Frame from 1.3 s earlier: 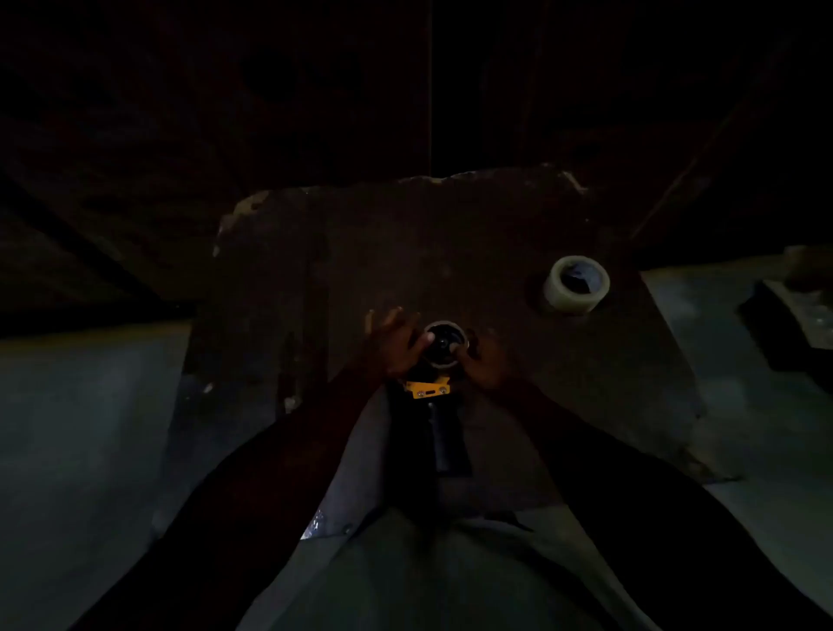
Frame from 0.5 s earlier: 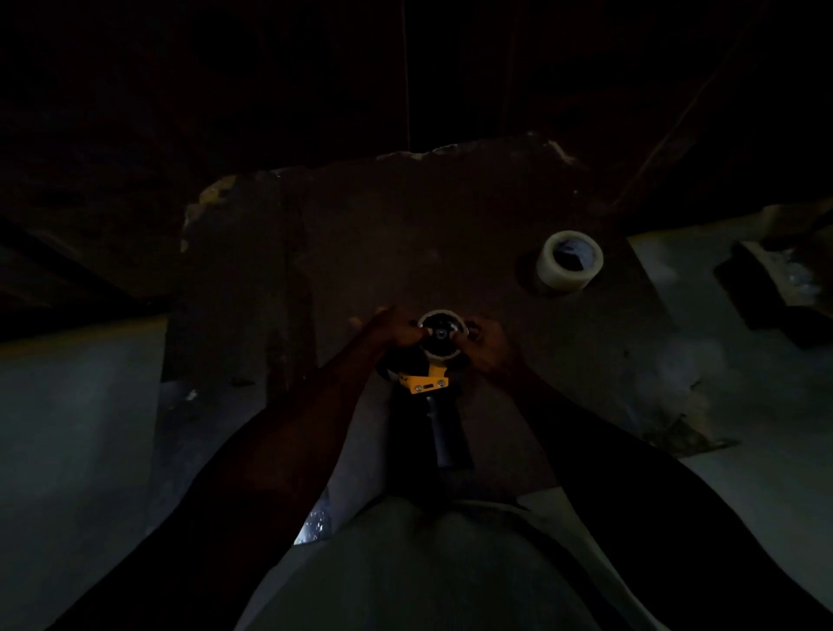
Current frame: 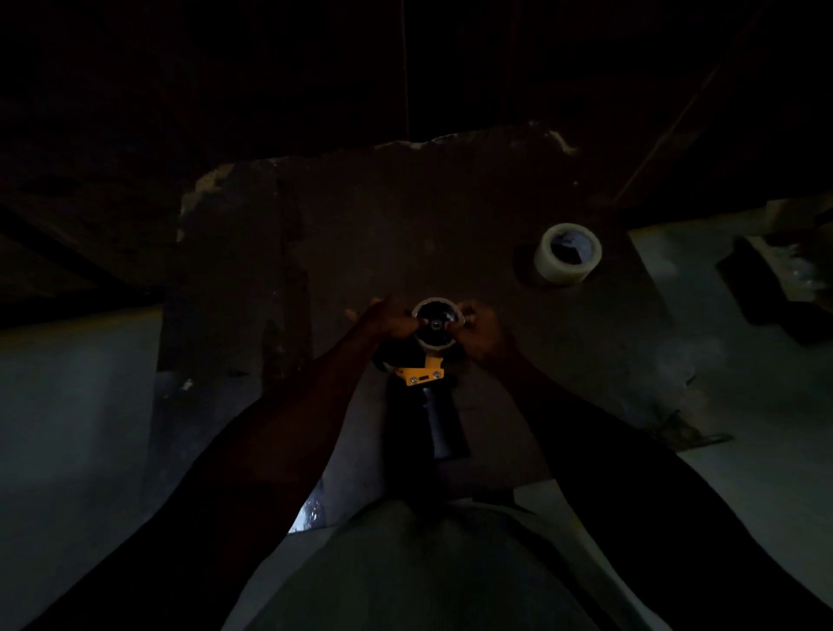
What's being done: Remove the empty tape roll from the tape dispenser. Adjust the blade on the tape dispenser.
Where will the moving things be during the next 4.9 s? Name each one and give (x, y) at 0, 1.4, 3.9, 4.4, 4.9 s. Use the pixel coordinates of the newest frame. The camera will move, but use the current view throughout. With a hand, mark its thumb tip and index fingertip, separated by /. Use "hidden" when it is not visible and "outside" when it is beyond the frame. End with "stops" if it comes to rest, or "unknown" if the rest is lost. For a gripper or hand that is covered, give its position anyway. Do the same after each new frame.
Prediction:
yellow and black tape dispenser: (422, 372) (429, 367) (443, 375) (440, 375) (436, 376)
empty cardboard tape roll: (437, 323) (437, 316) (638, 387) stops
left hand: (429, 323)/(414, 319) (436, 320)/(421, 321) (430, 359)/(426, 339) (415, 368)/(399, 344) (404, 379)/(400, 363)
right hand: (443, 326)/(448, 314) (438, 323)/(450, 312) (618, 404)/(656, 366) (519, 396)/(527, 372) (444, 396)/(463, 413)

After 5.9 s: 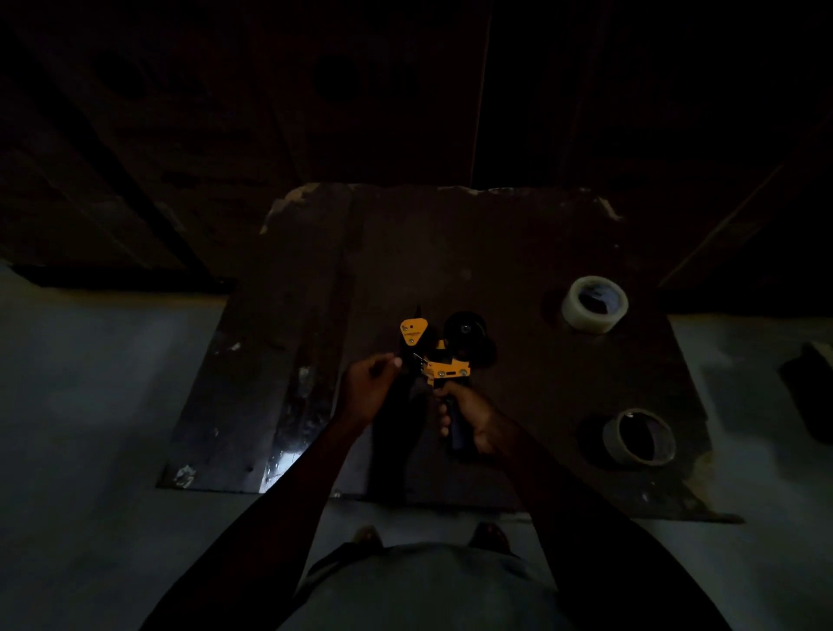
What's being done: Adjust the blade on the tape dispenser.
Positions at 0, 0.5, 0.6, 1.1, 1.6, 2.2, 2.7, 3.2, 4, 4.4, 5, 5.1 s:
yellow and black tape dispenser: (446, 368) (459, 302) (461, 283) (473, 177) (501, 84) (512, 64) (513, 59) (514, 80) (496, 156) (467, 246) (445, 348) (444, 355)
left hand: (396, 365)/(394, 360) (414, 292)/(422, 297) (415, 273)/(421, 278) (422, 150)/(430, 163) (438, 46)/(453, 51) (450, 21)/(458, 34) (440, 37)/(455, 32) (450, 101)/(469, 95) (429, 177)/(434, 178) (397, 260)/(395, 247) (385, 339)/(386, 329) (387, 343)/(388, 333)
right hand: (437, 396)/(440, 404) (445, 329)/(441, 338) (448, 308)/(441, 318) (456, 197)/(445, 219) (474, 119)/(465, 140) (482, 112)/(477, 124) (480, 103)/(472, 122) (483, 120)/(477, 139) (470, 185)/(465, 203) (449, 272)/(445, 285) (439, 370)/(433, 382) (439, 376)/(431, 390)

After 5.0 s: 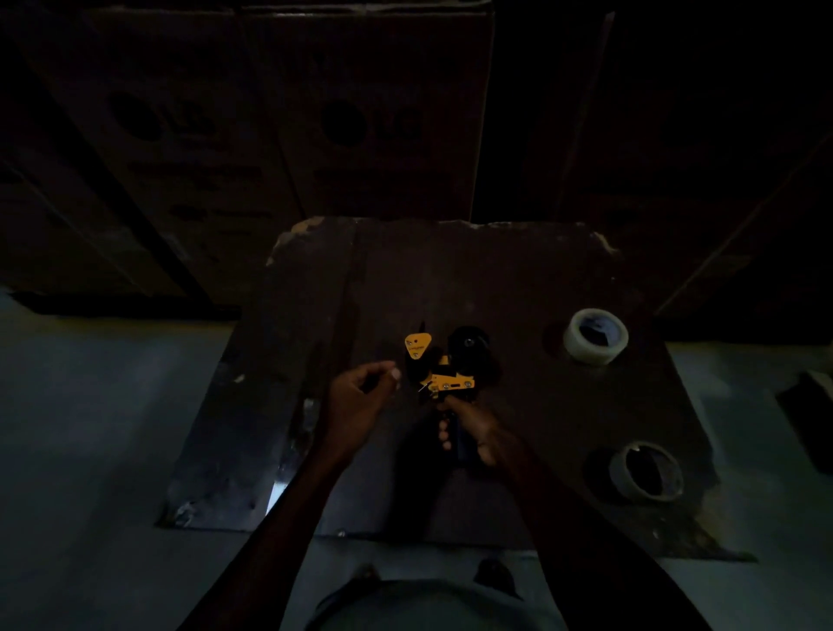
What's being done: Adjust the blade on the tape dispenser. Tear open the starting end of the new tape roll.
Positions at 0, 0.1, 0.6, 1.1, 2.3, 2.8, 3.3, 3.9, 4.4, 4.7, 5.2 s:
yellow and black tape dispenser: (450, 381) (449, 388) (448, 400) (444, 400) (453, 400) stops
full roll of clear tape: (596, 336) (596, 336) (596, 336) (596, 336) (605, 333) (601, 327) (590, 310) (554, 303) (530, 296) (518, 294) (515, 291)
left hand: (394, 374)/(395, 365) (396, 378)/(397, 368) (401, 390)/(402, 378) (427, 395)/(423, 372) (588, 348)/(566, 333) (583, 342)/(566, 332) (579, 301)/(581, 302) (548, 296)/(554, 304) (525, 294)/(525, 289) (521, 281)/(520, 289) (519, 288)/(520, 288)
right hand: (445, 403)/(439, 416) (445, 409)/(437, 424) (439, 422)/(432, 433) (462, 397)/(472, 406) (601, 343)/(615, 331) (603, 327)/(598, 329) (609, 293)/(600, 299) (565, 292)/(552, 302) (545, 285)/(534, 293) (526, 301)/(521, 291) (526, 283)/(519, 284)

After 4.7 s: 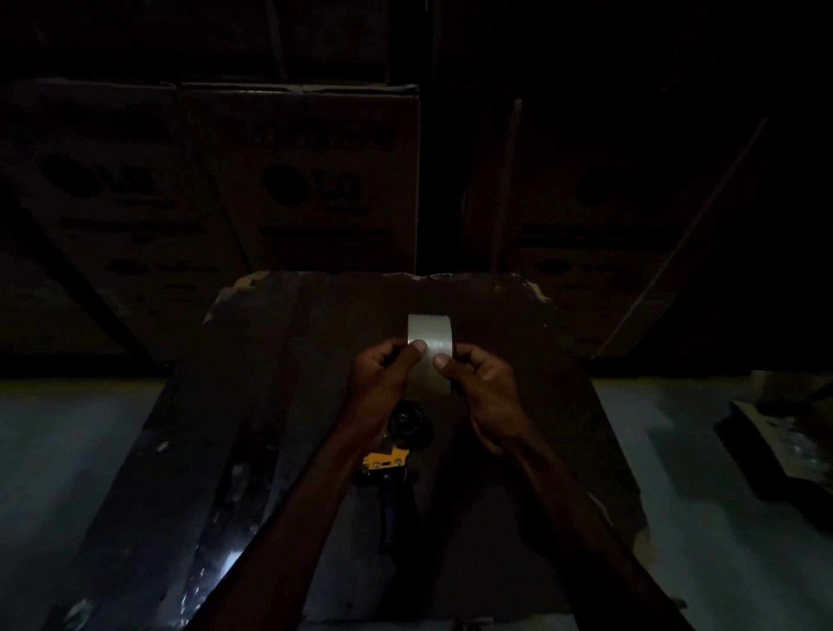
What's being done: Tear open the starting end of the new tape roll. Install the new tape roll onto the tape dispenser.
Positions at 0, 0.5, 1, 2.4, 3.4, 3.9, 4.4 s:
full roll of clear tape: (429, 353) (427, 349) (424, 350) (435, 353) (446, 364) (427, 367) (410, 401)
left hand: (425, 342)/(430, 348) (427, 347)/(432, 346) (417, 328)/(430, 340) (420, 330)/(413, 325) (377, 334)/(379, 340) (362, 379)/(366, 365) (361, 429)/(363, 420)
right hand: (436, 360)/(432, 350) (435, 342)/(429, 344) (429, 340)/(426, 349) (425, 325)/(435, 350) (439, 357)/(456, 323) (421, 395)/(426, 329) (404, 431)/(409, 373)

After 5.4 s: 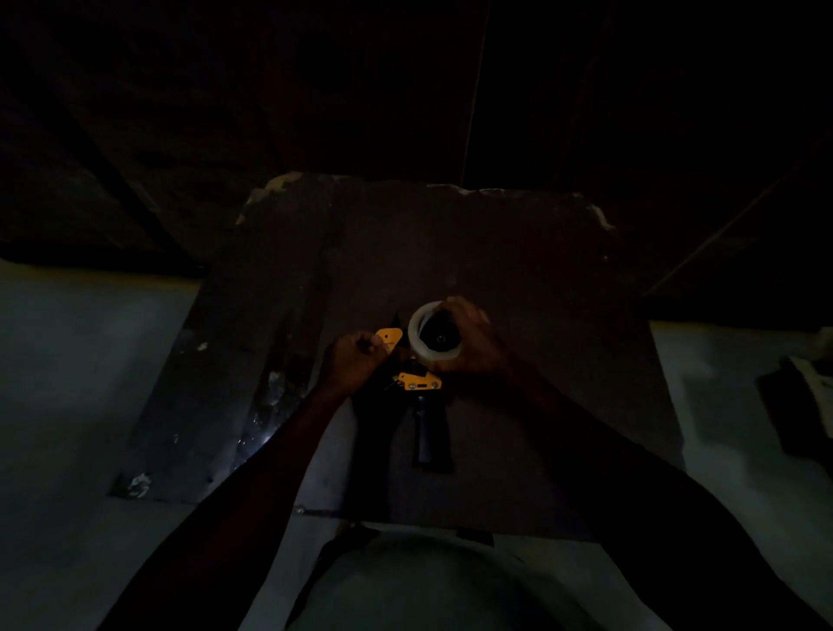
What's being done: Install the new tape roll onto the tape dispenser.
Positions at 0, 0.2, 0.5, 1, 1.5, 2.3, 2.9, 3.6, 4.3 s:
left hand: (385, 353)/(383, 350) (404, 316)/(400, 310) (411, 324)/(417, 330) (416, 319)/(423, 326) (416, 309)/(419, 329) (419, 320)/(421, 328) (419, 315)/(418, 332) (414, 312)/(415, 326) (421, 325)/(422, 331)
right hand: (432, 366)/(442, 305) (431, 365)/(442, 302) (431, 348)/(446, 303) (459, 319)/(453, 329) (459, 312)/(453, 330) (462, 326)/(453, 333) stops

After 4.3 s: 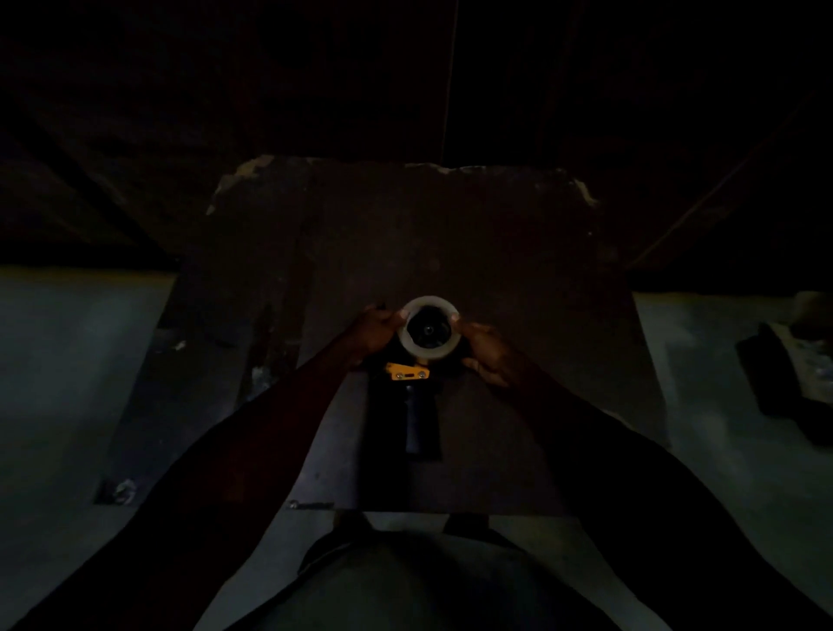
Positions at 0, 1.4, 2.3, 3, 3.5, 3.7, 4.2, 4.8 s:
left hand: (405, 313)/(407, 319) (408, 318)/(406, 327) (411, 363)/(395, 351) (387, 356)/(387, 362) (386, 362)/(383, 362) (384, 367)/(377, 371) (337, 372)/(323, 380) (337, 325)/(331, 337)
right hand: (448, 319)/(440, 324) (448, 323)/(444, 330) (450, 326)/(449, 333) (397, 402)/(400, 407) (393, 397)/(389, 405) (397, 394)/(395, 402) (398, 392)/(394, 399) (399, 397)/(398, 405)

